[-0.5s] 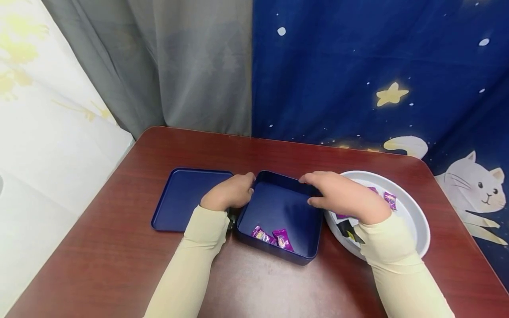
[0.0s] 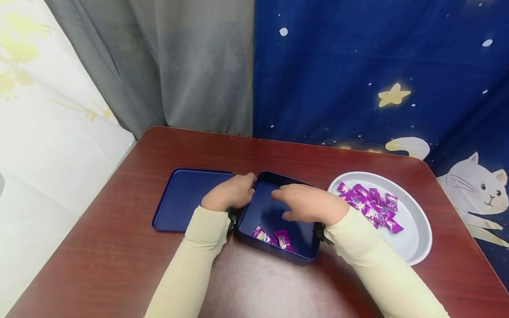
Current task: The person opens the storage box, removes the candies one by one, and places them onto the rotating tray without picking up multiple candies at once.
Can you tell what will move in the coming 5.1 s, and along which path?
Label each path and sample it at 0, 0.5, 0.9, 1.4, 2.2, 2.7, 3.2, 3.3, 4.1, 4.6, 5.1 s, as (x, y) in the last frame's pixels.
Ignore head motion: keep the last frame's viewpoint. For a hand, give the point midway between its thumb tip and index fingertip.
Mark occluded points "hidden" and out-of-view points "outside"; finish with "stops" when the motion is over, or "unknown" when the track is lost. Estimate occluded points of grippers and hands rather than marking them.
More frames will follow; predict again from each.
purple wrapped candy: (284, 239) (284, 239) (285, 242) (284, 238) (284, 233) (283, 226) (279, 219) (278, 218) (274, 210) (276, 206) (286, 201)
right hand: (273, 209) (269, 224) (271, 232) (273, 228) (272, 224) (277, 219) (275, 215) (275, 215) (271, 209) (271, 203) (284, 199)

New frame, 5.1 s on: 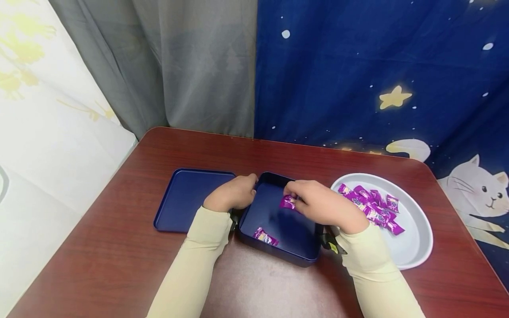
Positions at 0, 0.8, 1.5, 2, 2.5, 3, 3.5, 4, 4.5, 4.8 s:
purple wrapped candy: (288, 202) (342, 191) (372, 192) (375, 195) stops
right hand: (285, 200) (342, 190) (371, 192) (372, 198) (373, 199) (373, 195) (367, 191) (330, 194) (285, 199) (267, 214)

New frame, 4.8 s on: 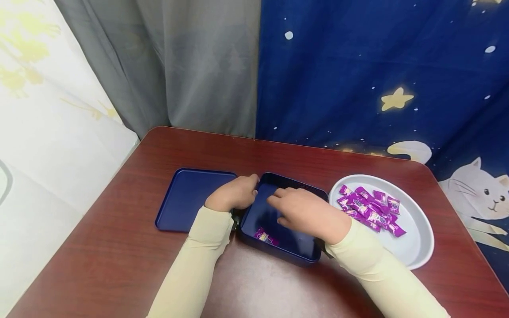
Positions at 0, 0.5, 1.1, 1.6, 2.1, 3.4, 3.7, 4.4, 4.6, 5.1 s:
purple wrapped candy: (266, 238) (264, 237) (262, 236) hidden hidden (272, 210) (282, 205) (305, 195) (316, 194) (352, 191)
right hand: (269, 214) (255, 232) (256, 235) (258, 230) (258, 227) (268, 210) unknown

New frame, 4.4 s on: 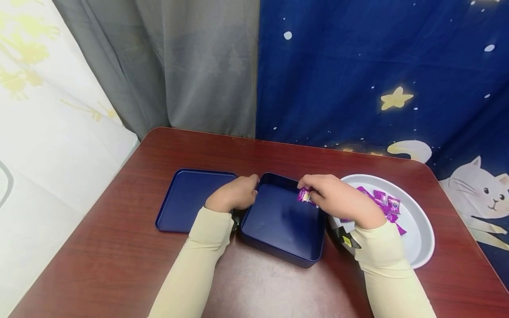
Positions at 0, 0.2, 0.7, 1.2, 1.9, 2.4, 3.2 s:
purple wrapped candy: (305, 195) (316, 194) (352, 191) (376, 197) (374, 203) stops
right hand: (300, 191) (312, 190) (351, 191) (372, 198) (372, 202) stops

